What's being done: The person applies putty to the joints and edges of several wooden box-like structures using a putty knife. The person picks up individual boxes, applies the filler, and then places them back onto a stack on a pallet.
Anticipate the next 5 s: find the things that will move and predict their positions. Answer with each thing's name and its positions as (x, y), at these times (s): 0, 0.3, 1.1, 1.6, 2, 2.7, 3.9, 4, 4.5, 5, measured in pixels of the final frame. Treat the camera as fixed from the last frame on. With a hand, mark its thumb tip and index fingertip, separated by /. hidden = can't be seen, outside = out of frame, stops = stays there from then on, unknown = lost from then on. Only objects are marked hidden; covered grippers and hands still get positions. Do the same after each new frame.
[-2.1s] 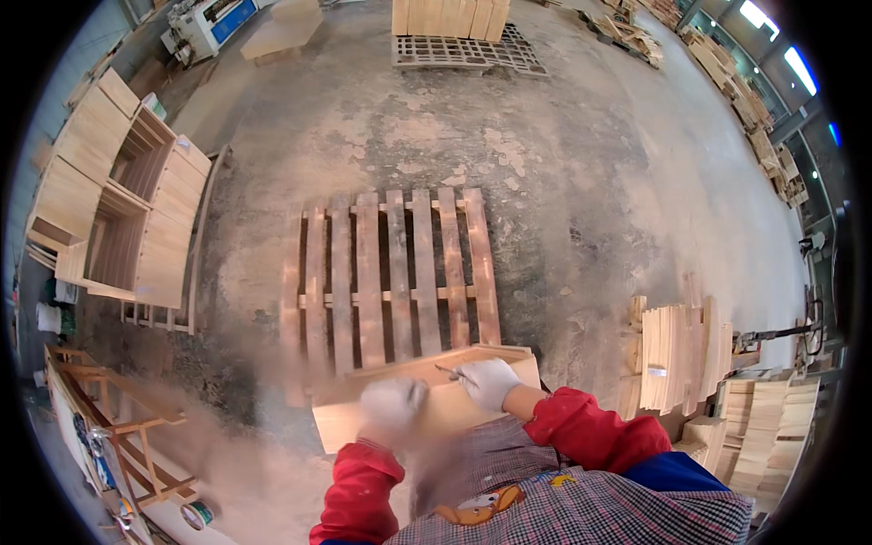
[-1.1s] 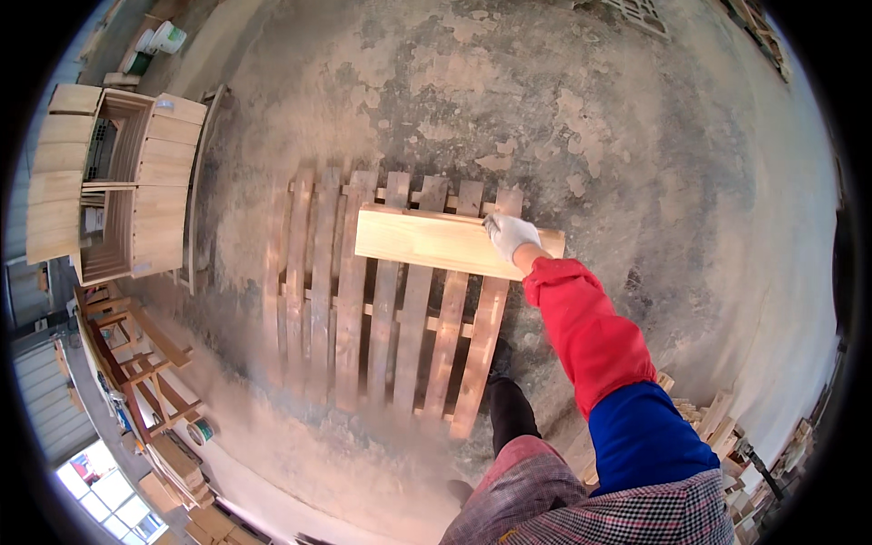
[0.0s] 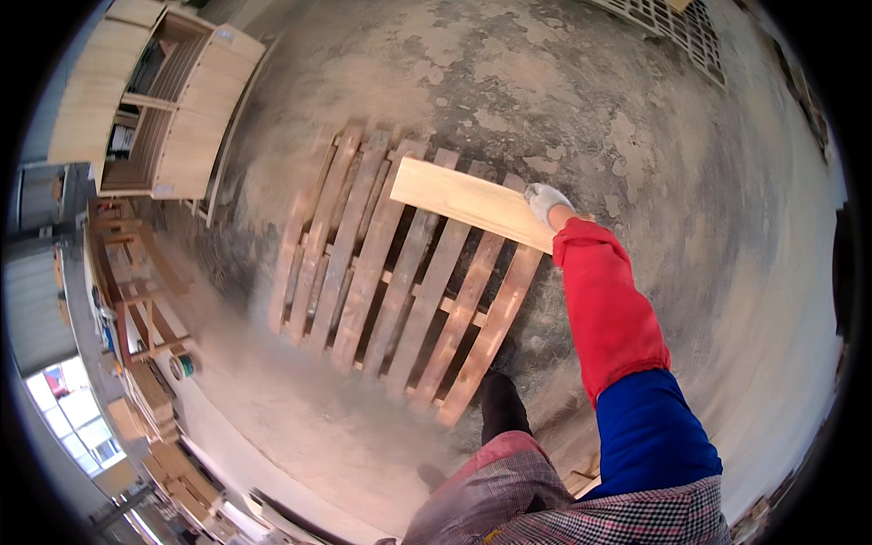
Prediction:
putty knife with wooden handle: (527, 192) (529, 164) (510, 339) (375, 489) (311, 451) (116, 381) (81, 193) (80, 188) (79, 200) (63, 178)
left hand: (391, 543)/(393, 539) (401, 537)/(402, 535) (400, 520)/(402, 513) (389, 542)/(390, 537) (313, 506)/(316, 499) (203, 425)/(206, 421) (105, 206)/(108, 201) (94, 187)/(95, 181) (67, 132)/(59, 125) (67, 128)/(62, 121)
right hand: (523, 183)/(527, 185) (526, 171)/(531, 173) (503, 343)/(507, 342) (354, 482)/(359, 480) (297, 442)/(301, 446) (109, 373)/(108, 366) (77, 195)/(83, 186) (76, 192)/(82, 182) (74, 205)/(81, 192) (65, 186)/(61, 178)

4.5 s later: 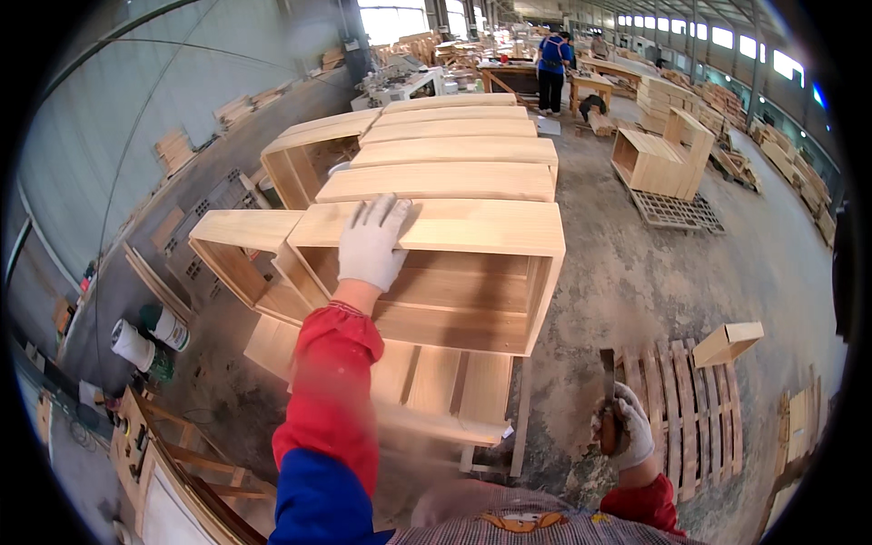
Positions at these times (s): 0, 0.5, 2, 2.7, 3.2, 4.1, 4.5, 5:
shallow wooden box frame: (429, 270) (446, 260) (450, 257) (450, 259) (449, 256) (481, 315) (470, 308) (466, 303)
putty knife with wooden handle: (609, 399) (571, 344) (566, 294) (564, 294) (564, 287) (588, 418) (537, 437) (536, 433)
left hand: (398, 244)/(406, 199) (396, 235)/(410, 202) (398, 238)/(404, 210) (397, 242)/(403, 211) (401, 239)/(410, 207) (428, 234)/(439, 208) (420, 216)/(424, 194) (419, 214)/(422, 193)
right hand: (624, 401)/(612, 384) (569, 366)/(582, 337) (561, 313)/(571, 292) (560, 325)/(565, 296) (562, 320)/(566, 293) (574, 437)/(589, 416) (526, 456)/(542, 438) (527, 451)/(538, 435)

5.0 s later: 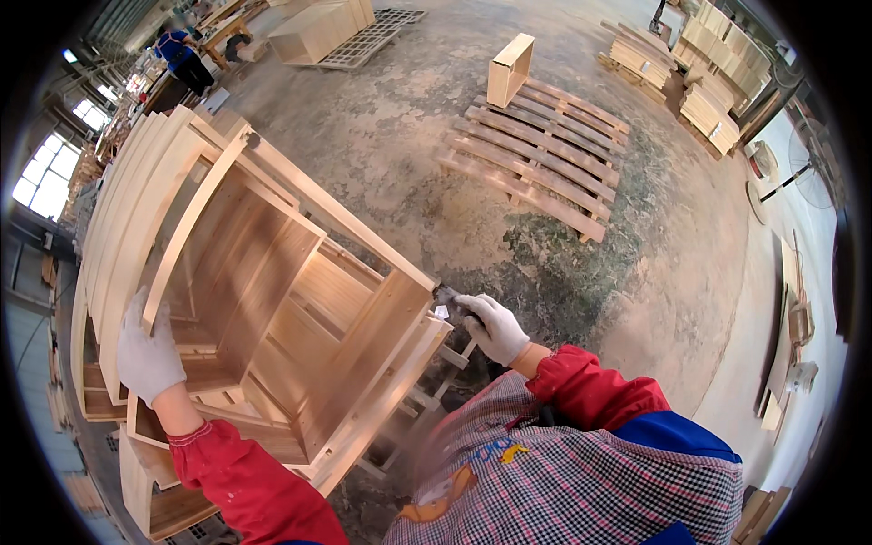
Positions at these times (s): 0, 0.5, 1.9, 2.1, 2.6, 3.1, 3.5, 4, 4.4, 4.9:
shallow wooden box frame: (279, 300) (281, 298) (219, 408) (218, 412) (219, 415) (217, 419) (216, 414) (218, 412) (218, 410) (237, 418)
putty knife with wooden handle: (456, 301) (457, 304) (264, 467) (211, 477) (203, 468) (213, 469) (211, 476) (201, 482) (206, 492) (339, 467)
left hand: (156, 308)/(139, 291) (157, 307)/(140, 289) (158, 416)/(163, 383) (158, 408)/(163, 376) (163, 405)/(166, 371) (162, 409)/(167, 374) (163, 404)/(168, 368) (163, 399)/(168, 365) (162, 397)/(168, 362) (145, 389)/(153, 353)
right hand: (471, 319)/(460, 300) (474, 320)/(460, 303) (297, 476)/(262, 466) (250, 491)/(213, 485) (237, 483)/(206, 478) (240, 481)/(213, 474) (242, 493)/(212, 483) (236, 503)/(208, 490) (237, 509)/(210, 495) (357, 483)/(341, 465)

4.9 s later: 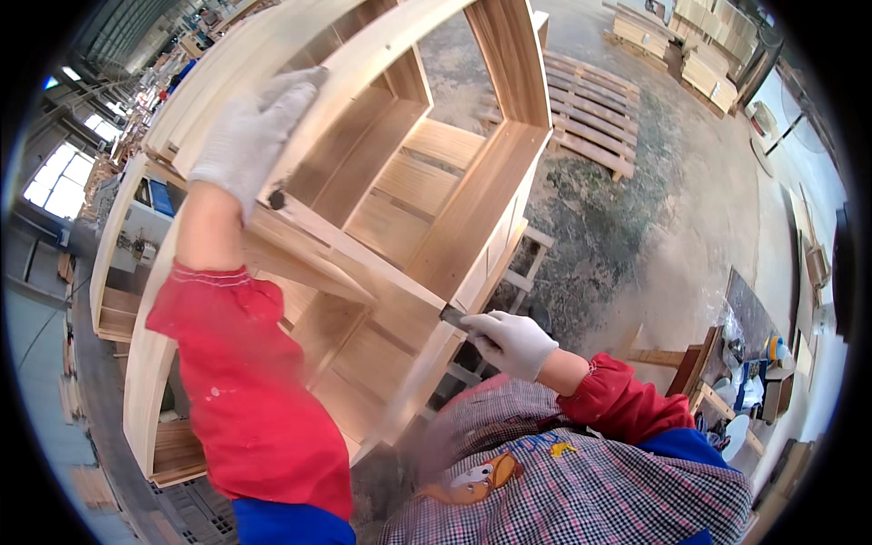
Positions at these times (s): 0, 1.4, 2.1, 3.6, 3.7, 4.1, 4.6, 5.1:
shallow wooden box frame: (402, 157) (412, 168) (413, 169) (485, 139) (495, 126) (497, 85) (521, 72) (568, 109)
putty knife with wooden handle: (461, 320) (460, 310) (452, 324) (538, 308) (551, 301) (590, 256) (639, 179) (661, 168)
left hand: (305, 87)/(316, 79) (284, 89)/(298, 79) (279, 88)/(294, 80) (362, 147)/(365, 112) (373, 157)/(370, 113) (578, 177)/(551, 138) (465, 51)/(461, 53) (405, 57)/(429, 50)
right hand: (483, 340)/(464, 316) (462, 315)/(460, 312) (456, 328)/(451, 326) (533, 293)/(527, 297) (546, 285)/(541, 287) (583, 246)/(582, 245) (633, 173)/(626, 169) (657, 184)/(637, 157)

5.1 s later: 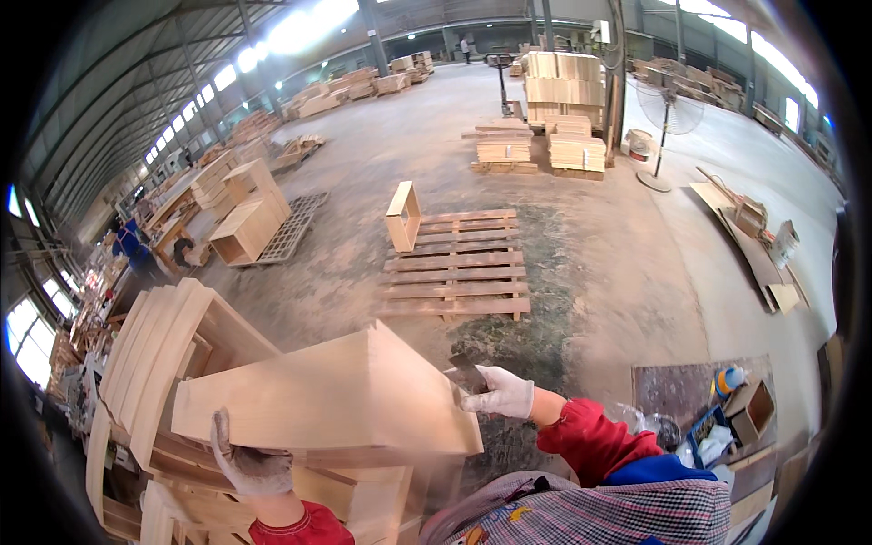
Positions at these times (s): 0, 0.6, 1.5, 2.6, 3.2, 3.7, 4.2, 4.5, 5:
shallow wooden box frame: (341, 402) (303, 523) (257, 511) (253, 505) (252, 499) (254, 506) stops
putty knife with wooden handle: (470, 380) outside outside outside outside outside outside outside outside
left hand: (218, 418)/(233, 399) (239, 533)/(260, 488) (274, 544)/(289, 518) (235, 520)/(248, 488) (234, 515)/(252, 483) (235, 523)/(250, 488) stops
right hand: (462, 405)/(447, 378) outside outside/(514, 519) outside outside outside outside outside outside

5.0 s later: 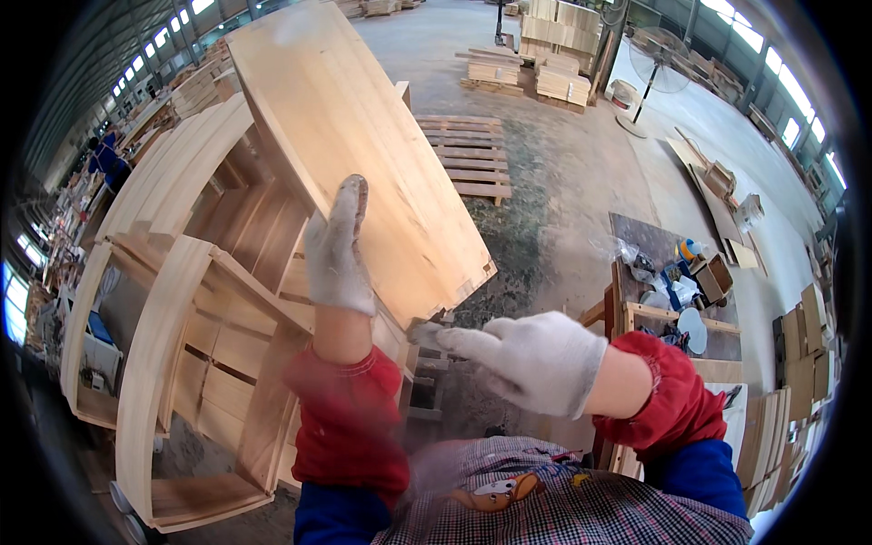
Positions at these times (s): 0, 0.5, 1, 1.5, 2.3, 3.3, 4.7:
putty knife with wooden handle: (439, 338) (462, 334) (455, 341) (469, 347) (435, 348) (479, 331) (474, 326)
left hand: (343, 183)/(351, 172) (340, 181)/(353, 171) (343, 189)/(352, 179) (345, 188)/(347, 179) (341, 191)/(347, 180) (331, 200)/(339, 184) (329, 200)/(347, 187)
right hand: (493, 374)/(459, 335) (490, 377)/(469, 324) (476, 382)/(456, 333) (488, 380)/(470, 335) (494, 376)/(449, 341) (501, 365)/(484, 321) (481, 362)/(476, 319)

